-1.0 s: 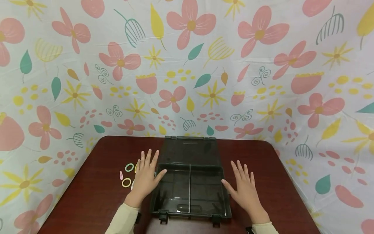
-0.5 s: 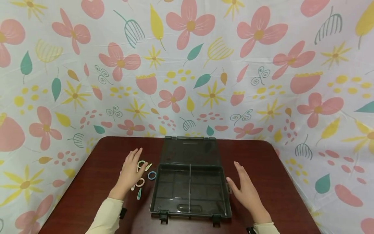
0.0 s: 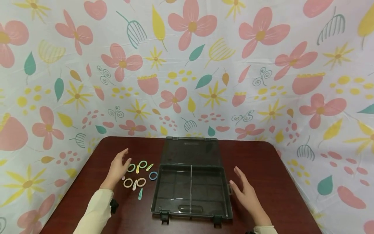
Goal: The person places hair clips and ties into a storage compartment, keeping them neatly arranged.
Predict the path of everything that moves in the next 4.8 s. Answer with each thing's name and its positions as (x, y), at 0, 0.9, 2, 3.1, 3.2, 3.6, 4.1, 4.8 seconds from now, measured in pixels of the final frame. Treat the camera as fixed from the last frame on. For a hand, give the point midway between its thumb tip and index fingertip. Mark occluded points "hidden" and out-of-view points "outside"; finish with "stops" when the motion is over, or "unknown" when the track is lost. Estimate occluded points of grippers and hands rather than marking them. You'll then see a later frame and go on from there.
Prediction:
mint green hair tie: (131, 168) (131, 168) (131, 169) (134, 161) (136, 160) (147, 156) (166, 157) (182, 165)
left hand: (135, 154) (134, 161) (135, 167) (137, 160) (140, 158) (150, 154) (169, 156) (185, 163)
right hand: (239, 174) (238, 180) (233, 184) (233, 184) unknown

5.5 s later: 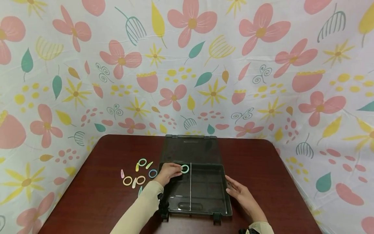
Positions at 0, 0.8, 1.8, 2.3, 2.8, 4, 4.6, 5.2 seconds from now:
left hand: (188, 168) (189, 171) (184, 167) (172, 158) (157, 149) (146, 157) (146, 161) (145, 161)

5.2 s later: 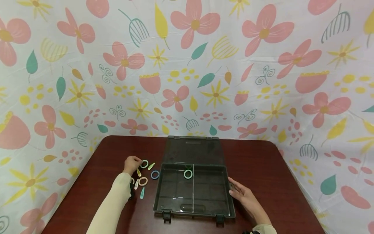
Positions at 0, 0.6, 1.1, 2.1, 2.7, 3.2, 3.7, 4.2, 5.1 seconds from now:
light green hair tie: (144, 164) (155, 157) (172, 162) (179, 173) (179, 172) (181, 172) (184, 172) stops
left hand: (147, 162) (158, 155) (175, 161) (183, 172) (183, 171) (185, 171) (187, 171) (187, 171) (171, 162)

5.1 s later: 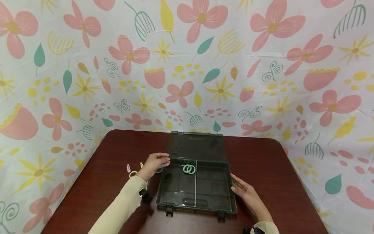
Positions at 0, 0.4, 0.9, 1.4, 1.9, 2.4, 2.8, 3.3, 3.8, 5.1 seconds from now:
blue hair tie: (158, 169) (158, 169) (158, 169) (158, 169) (159, 170) (158, 170) (157, 162) (170, 156) (182, 163) (183, 168)
left hand: (174, 158) (163, 158) (161, 163) (163, 168) (163, 168) (162, 169) (160, 161) (173, 155) (186, 161) (187, 167)

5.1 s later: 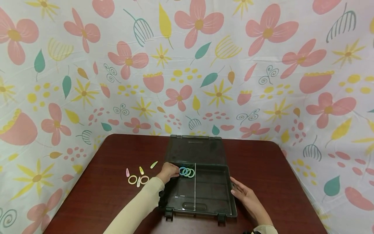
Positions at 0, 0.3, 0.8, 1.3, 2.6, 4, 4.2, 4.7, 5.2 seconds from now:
peach hair tie: (144, 179) (144, 179) (144, 179) (144, 179) (146, 180) (161, 167) (168, 166) (176, 167) (179, 168)
left hand: (186, 171) (184, 169) (176, 163) (154, 162) (151, 177) (168, 164) (174, 164) (181, 166) (183, 168)

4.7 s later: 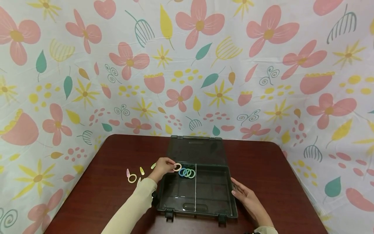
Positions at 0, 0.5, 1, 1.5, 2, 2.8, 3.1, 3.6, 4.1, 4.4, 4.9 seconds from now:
yellow hair tie: (132, 178) (132, 178) (132, 178) (132, 178) (132, 178) (132, 178) (132, 178) (133, 178) (134, 179) (134, 179) (145, 170)
left hand: (182, 166) (184, 168) (183, 170) (181, 167) (167, 163) (135, 173) (133, 177) (136, 180) (136, 180) (136, 179) (150, 169)

